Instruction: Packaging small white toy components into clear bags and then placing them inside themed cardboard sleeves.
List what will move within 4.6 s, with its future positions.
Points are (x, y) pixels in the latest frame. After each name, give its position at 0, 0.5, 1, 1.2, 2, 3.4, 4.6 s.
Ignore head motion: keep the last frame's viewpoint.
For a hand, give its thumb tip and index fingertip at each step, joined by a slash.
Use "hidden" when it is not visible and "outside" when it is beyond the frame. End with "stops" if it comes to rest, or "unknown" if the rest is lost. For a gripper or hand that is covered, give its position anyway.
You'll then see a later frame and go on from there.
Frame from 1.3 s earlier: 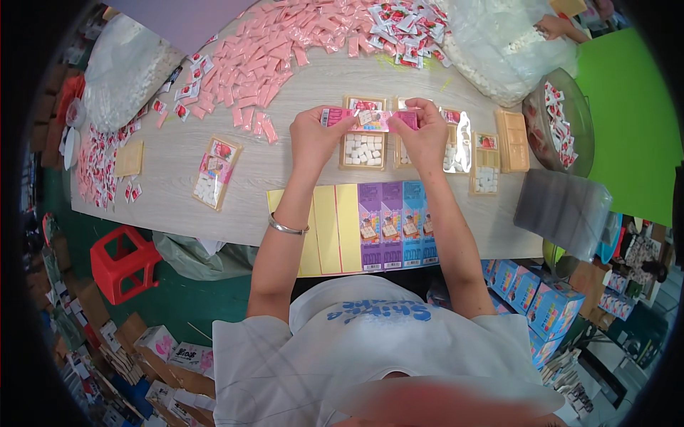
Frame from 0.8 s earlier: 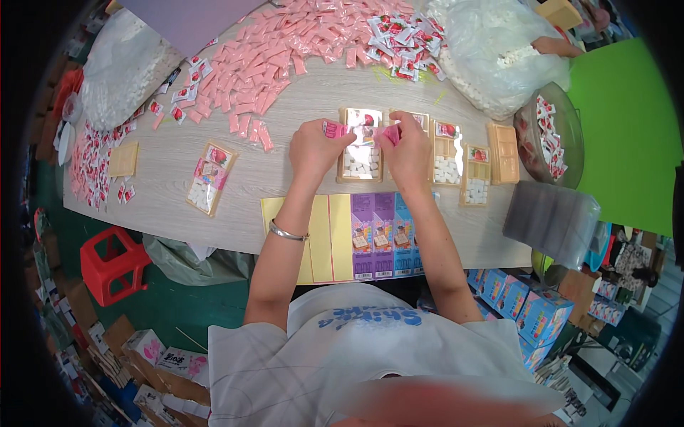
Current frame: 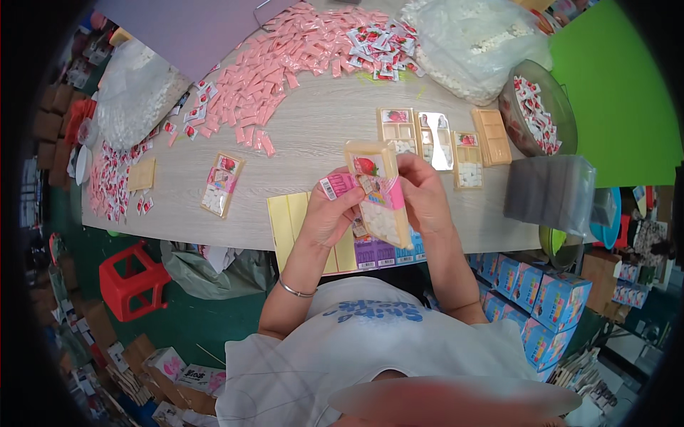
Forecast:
pink label strip: (372, 192) (355, 225) (373, 269) (365, 261) hidden (215, 146) (215, 146)
tan tray of white pieces: (379, 194) (396, 229) (368, 278) (350, 282) hidden (214, 153) (214, 153)
purple label strip: (366, 248) (366, 248) (366, 248) (366, 248) (366, 248) (340, 237) (366, 140)
yellow label backing sheet: (347, 235) (347, 235) (347, 235) (347, 235) (347, 235) (334, 235) (337, 230)
left hand: (358, 188)/(358, 164) (350, 236)/(330, 227) (365, 278)/(368, 274) (351, 271)/(350, 256) (250, 158)/(223, 135) (329, 195)/(329, 191) (349, 141)/(343, 149)
right hand: (393, 175)/(387, 155) (399, 230)/(399, 218) (374, 279)/(379, 274) (369, 277)/(376, 263) (368, 233)/(371, 202) (382, 250)/(387, 245) (390, 141)/(402, 125)

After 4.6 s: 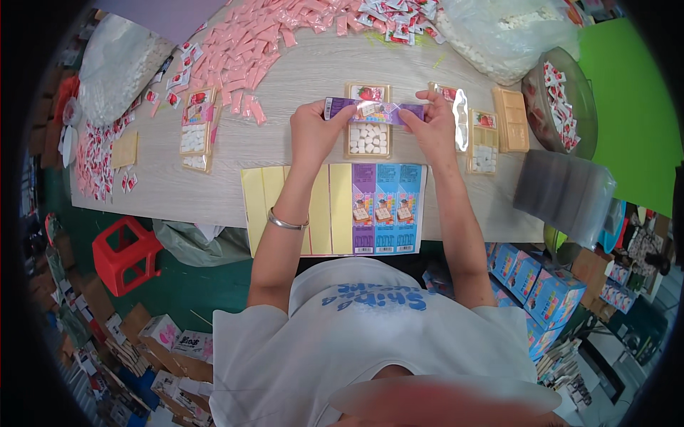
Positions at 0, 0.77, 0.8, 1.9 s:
tan tray of white pieces: (368, 123) (368, 123) (368, 123) (408, 244)
purple label strip: (374, 111) (375, 108) (375, 109) (413, 251)
left hand: (353, 109)/(345, 117) (366, 111)/(351, 109) (365, 112)/(351, 107) (382, 232)/(371, 221)
right hand: (400, 112)/(414, 94) (393, 116)/(414, 98) (394, 116)/(415, 98) (409, 246)/(417, 233)

